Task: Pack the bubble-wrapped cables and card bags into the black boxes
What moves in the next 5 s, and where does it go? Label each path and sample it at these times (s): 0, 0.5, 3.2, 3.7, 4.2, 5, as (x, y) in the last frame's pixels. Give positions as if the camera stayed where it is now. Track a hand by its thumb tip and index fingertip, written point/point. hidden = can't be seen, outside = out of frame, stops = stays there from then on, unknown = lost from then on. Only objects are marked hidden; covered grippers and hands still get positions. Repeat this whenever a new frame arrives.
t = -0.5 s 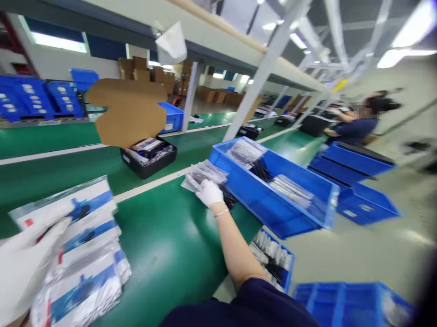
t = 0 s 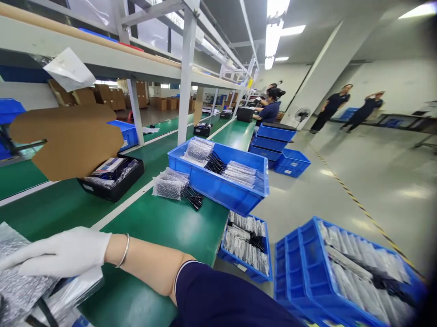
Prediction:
blue and white card bag: hidden (48, 301) outside outside outside outside
bubble-wrapped black cable: (20, 272) outside (45, 218) (25, 236) (78, 217) (78, 216)
right hand: (19, 274)/(13, 279) (20, 277)/(35, 268) (16, 259)/(15, 250) (3, 274)/outside (72, 232)/(78, 223) (73, 230)/(78, 219)

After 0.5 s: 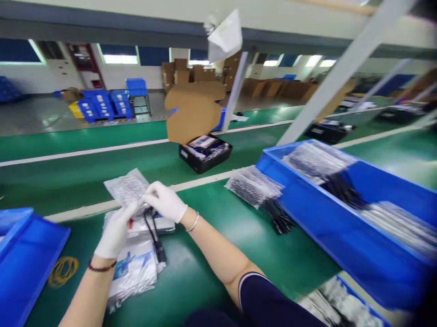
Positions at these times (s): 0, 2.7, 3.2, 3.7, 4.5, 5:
blue and white card bag: (147, 221) (128, 184) (111, 189) (87, 192) (55, 163) (68, 163)
bubble-wrapped black cable: (130, 191) (179, 170) (161, 176) (157, 178) (159, 175) (159, 172)
left hand: (138, 204)/(143, 199) (112, 203)/(111, 201) (97, 208)/(101, 210) (88, 195)/(91, 200) (93, 164)/(91, 170) (94, 160)/(95, 167)
right hand: (142, 198)/(147, 196) (151, 189)/(147, 181) (144, 194)/(139, 182) (162, 184)/(163, 179) (162, 183)/(164, 176) (163, 180)/(165, 176)

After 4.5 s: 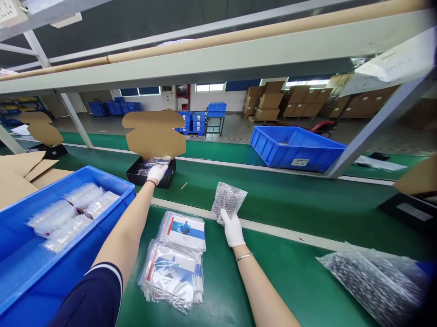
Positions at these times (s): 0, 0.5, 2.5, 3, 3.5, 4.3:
blue and white card bag: (160, 163) (169, 166) (340, 199) stops
bubble-wrapped black cable: (228, 202) (227, 199) (208, 177) (190, 176) (198, 179) (205, 186)
left hand: (172, 168)/(168, 172) (174, 166)/(172, 171) (211, 199)/(199, 179) unknown
right hand: (222, 209)/(225, 203) (224, 207)/(226, 203) (210, 182)/(213, 177) (192, 183)/(196, 182) (204, 182)/(208, 180) (204, 232)/(209, 230)

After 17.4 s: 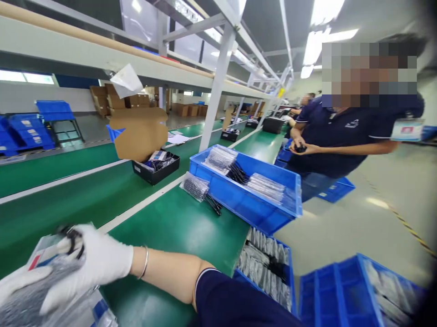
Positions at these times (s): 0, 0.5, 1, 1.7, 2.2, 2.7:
blue and white card bag: hidden hidden hidden (33, 247) outside hidden
bubble-wrapped black cable: (41, 295) (66, 231) (92, 218) (97, 218) (118, 204) (116, 204)
right hand: (38, 285)/(57, 262) (57, 291)/(44, 249) (70, 254)/(68, 225) (76, 243)/(75, 233) (108, 218)/(110, 220) (107, 218)/(108, 215)

